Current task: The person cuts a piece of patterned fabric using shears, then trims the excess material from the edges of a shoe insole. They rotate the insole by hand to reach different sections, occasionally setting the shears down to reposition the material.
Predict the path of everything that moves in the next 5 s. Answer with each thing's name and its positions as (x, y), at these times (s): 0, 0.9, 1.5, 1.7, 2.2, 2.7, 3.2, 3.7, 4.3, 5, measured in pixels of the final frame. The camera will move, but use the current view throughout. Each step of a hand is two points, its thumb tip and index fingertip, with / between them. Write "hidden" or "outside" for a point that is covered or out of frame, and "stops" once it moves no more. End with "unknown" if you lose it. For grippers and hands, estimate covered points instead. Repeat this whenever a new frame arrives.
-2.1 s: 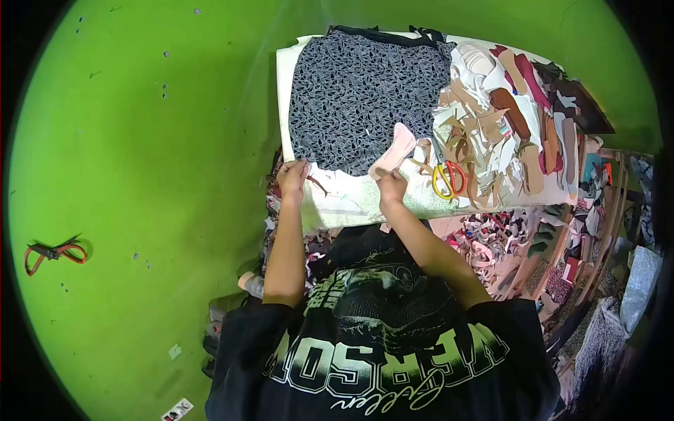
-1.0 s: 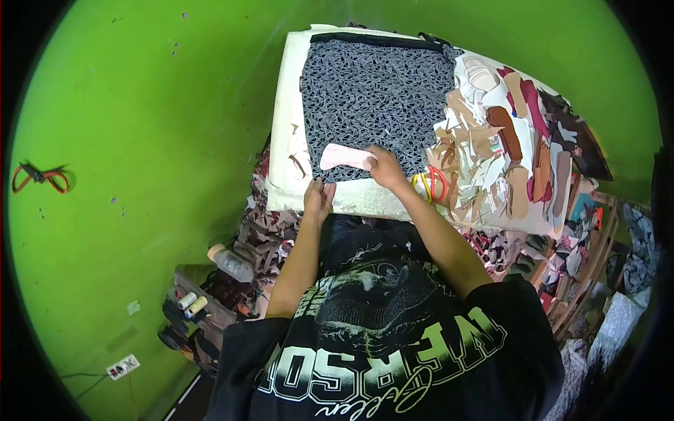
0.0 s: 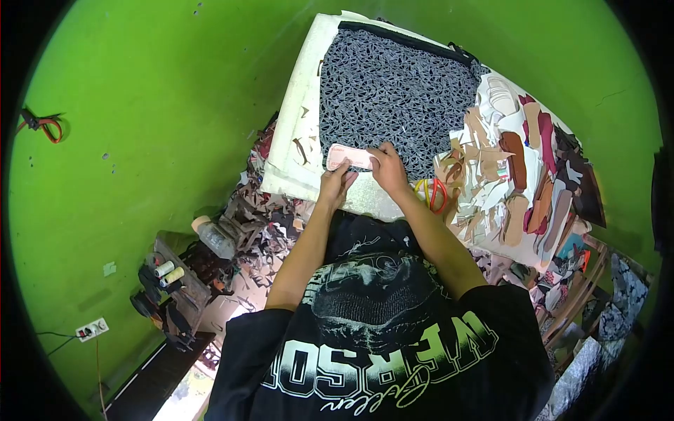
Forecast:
pale pink shoe insole: (351, 158) (358, 158) (361, 158) (359, 156) (361, 167) (359, 167) (353, 170) (348, 170) (336, 177) (337, 181)
shears with yellow and orange handles: (431, 192) (426, 193) (439, 228) (431, 225) (406, 216) (406, 217) (398, 215) (398, 211) (396, 198) (383, 185)
left hand: (346, 162)/(349, 162) (367, 162)/(370, 165) (379, 162)/(379, 161) (378, 159)/(379, 157) (379, 170)/(380, 169) (378, 172)/(379, 171) (372, 173)/(373, 170) (365, 174)/(364, 170) (353, 180)/(350, 176) (353, 184)/(341, 179)
right hand: (373, 159)/(368, 150) (429, 202)/(433, 186) (434, 236)/(433, 228) (442, 220)/(422, 229) (421, 202)/(394, 212) (412, 205)/(392, 212) (405, 199)/(387, 211) (401, 197)/(386, 207) (395, 190)/(385, 202) (378, 174)/(381, 192)

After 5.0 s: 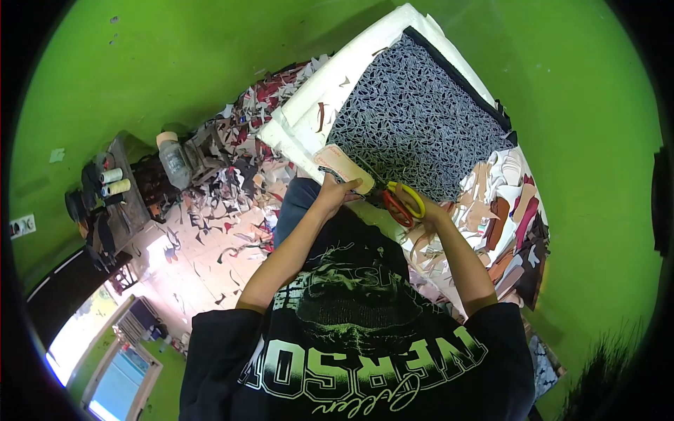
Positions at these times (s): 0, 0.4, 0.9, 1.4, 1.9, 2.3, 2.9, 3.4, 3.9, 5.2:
black and white patterned fabric: (419, 124) (416, 123) (416, 119) (416, 117) (425, 112) stops
pale pink shoe insole: (343, 168) (340, 170) (339, 168) (342, 170) (346, 183) (344, 181) (398, 174) (472, 242) (508, 298) (508, 326)
shears with yellow and orange handles: (393, 197) (388, 190) (385, 176) (375, 163) (378, 140) (386, 175) (448, 218) (467, 292) (496, 330) (495, 347)
left hand: (360, 180)/(347, 168) (357, 184)/(344, 167) (356, 182)/(345, 163) (357, 186)/(351, 166) (357, 204)/(350, 175) (355, 210)/(348, 167) (422, 132)/(423, 130) (505, 211)/(505, 206) (533, 275)/(532, 268) (533, 313)/(531, 307)
right hand: (394, 185)/(385, 202) (385, 179)/(385, 194) (387, 158)/(384, 184) (379, 141)/(370, 167) (386, 123)/(367, 146) (361, 196)/(371, 170) (401, 219)/(433, 190) (453, 294)/(465, 267) (492, 351)/(491, 314) (482, 360)/(490, 347)

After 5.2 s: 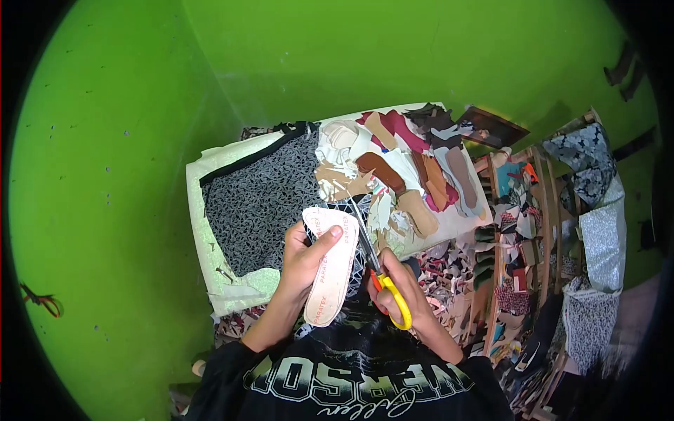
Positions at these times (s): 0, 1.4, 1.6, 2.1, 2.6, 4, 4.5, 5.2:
pale pink shoe insole: (332, 263) (276, 279) (271, 279) (261, 279) (261, 286) (298, 254) (332, 283) (259, 200)
shears with yellow and orange handles: (379, 273) (348, 283) (342, 282) (333, 287) (331, 291) (339, 255) (346, 242) (332, 278)
left hand: (339, 228)/(342, 224) (303, 258)/(305, 255) (300, 256)/(302, 253) (290, 261)/(293, 259) (289, 272)/(292, 267) (299, 227)/(298, 214) (303, 301)/(318, 279) (284, 225)/(240, 201)
right hand: (370, 297)/(381, 276) (333, 317)/(354, 273) (328, 317)/(350, 272) (319, 324)/(343, 282) (317, 326)/(337, 281) (311, 275)/(325, 239) (343, 272)/(343, 242) (316, 298)/(334, 273)

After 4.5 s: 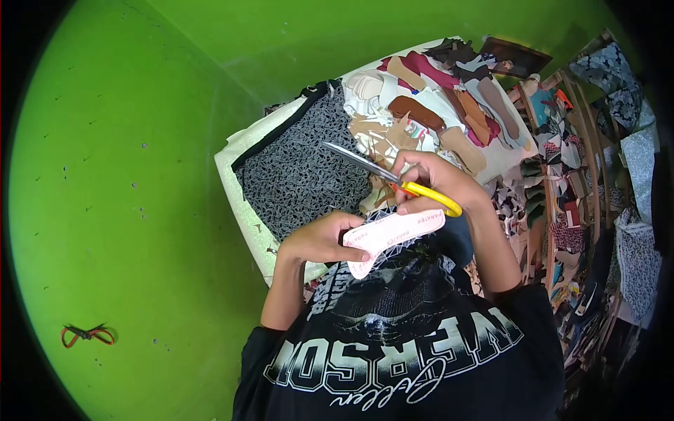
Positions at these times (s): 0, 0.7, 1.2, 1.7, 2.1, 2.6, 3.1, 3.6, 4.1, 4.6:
pale pink shoe insole: (393, 235) (294, 158) (299, 168) (306, 164) (319, 162) (335, 166) (339, 170) (353, 178) (361, 188) (371, 194)
shears with yellow and orange handles: (400, 184) (393, 227) (386, 218) (393, 230) (398, 233) (398, 232) (391, 226) (394, 221) (398, 213) (417, 195)
left hand: (363, 261)/(376, 234) (327, 178)/(273, 165) (338, 177)/(279, 171) (333, 183)/(272, 168) (343, 192)/(292, 158) (360, 199)/(323, 155) (365, 204)/(337, 159) (368, 213)/(352, 171) (370, 225)/(366, 181) (390, 224)/(357, 179)
right hand: (404, 219)/(397, 186) (379, 254)/(393, 222) (392, 236)/(390, 219) (381, 256)/(402, 228) (388, 266)/(401, 226) (382, 256)/(400, 215) (370, 251)/(399, 211) (370, 247)/(402, 206) (375, 237)/(409, 196) (387, 218)/(412, 197)

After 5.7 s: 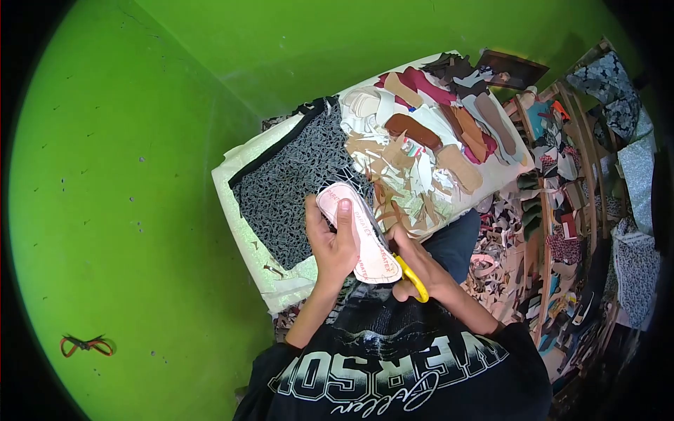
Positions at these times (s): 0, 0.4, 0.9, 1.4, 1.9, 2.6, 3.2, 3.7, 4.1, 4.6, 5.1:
pale pink shoe insole: (360, 235) (355, 235) (355, 244) (352, 248) (349, 263) (349, 271) (336, 274) (339, 281) (337, 286) (337, 282) (360, 230)
shears with yellow and orange handles: (396, 258) (399, 266) (392, 245) (402, 246) (416, 250) (424, 250) (434, 245) (427, 263) (432, 259) (425, 264) (400, 230)
left hand: (345, 202)/(338, 196) (336, 204)/(319, 192) (350, 207)/(349, 199) (357, 212)/(357, 198) (365, 224)/(362, 207) (372, 241)/(376, 219) (367, 248)/(374, 233) (370, 257)/(378, 241) (371, 263)/(379, 249) (369, 256)/(376, 240) (354, 200)/(346, 183)
right hand: (380, 298)/(392, 244) (377, 277)/(391, 245) (379, 294)/(395, 235) (389, 292)/(405, 241) (414, 305)/(423, 239) (418, 299)/(428, 244) (426, 299)/(433, 240) (420, 315)/(433, 246) (426, 317)/(436, 240) (414, 309)/(431, 253) (377, 266)/(380, 222)

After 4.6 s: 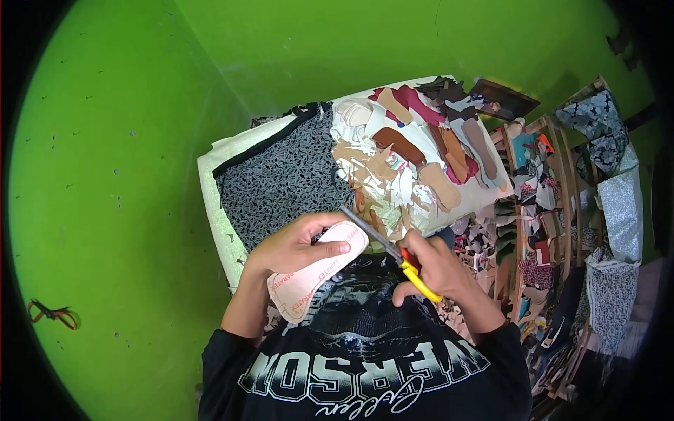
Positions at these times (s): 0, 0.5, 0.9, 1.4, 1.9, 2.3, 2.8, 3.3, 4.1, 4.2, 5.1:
pale pink shoe insole: (316, 272) (343, 226) (364, 225) (350, 212) (331, 192) (337, 199) (349, 212) (360, 220) (345, 226) (343, 225) (345, 232)
shears with yellow and orange handles: (402, 263) (380, 230) (433, 194) (430, 196) (388, 253) (390, 252) (390, 248) (401, 235) (397, 238) (394, 243) (387, 240)
left hand: (350, 248)/(357, 235) (340, 196)/(334, 179) (344, 240)/(347, 209) (364, 242)/(348, 187) (359, 215)/(314, 169) (364, 223)/(323, 176) (376, 238)/(343, 186) (383, 248)/(354, 195) (331, 199)/(331, 190) (327, 198)/(325, 189) (340, 199)/(339, 191)
right hand: (389, 306)/(409, 253) (356, 263)/(361, 221) (407, 205)/(425, 185) (408, 203)/(422, 192) (371, 288)/(392, 251) (372, 293)/(390, 244) (369, 284)/(393, 224) (378, 260)/(401, 231) (373, 270)/(391, 242) (369, 278)/(390, 241) (365, 287)/(391, 231)

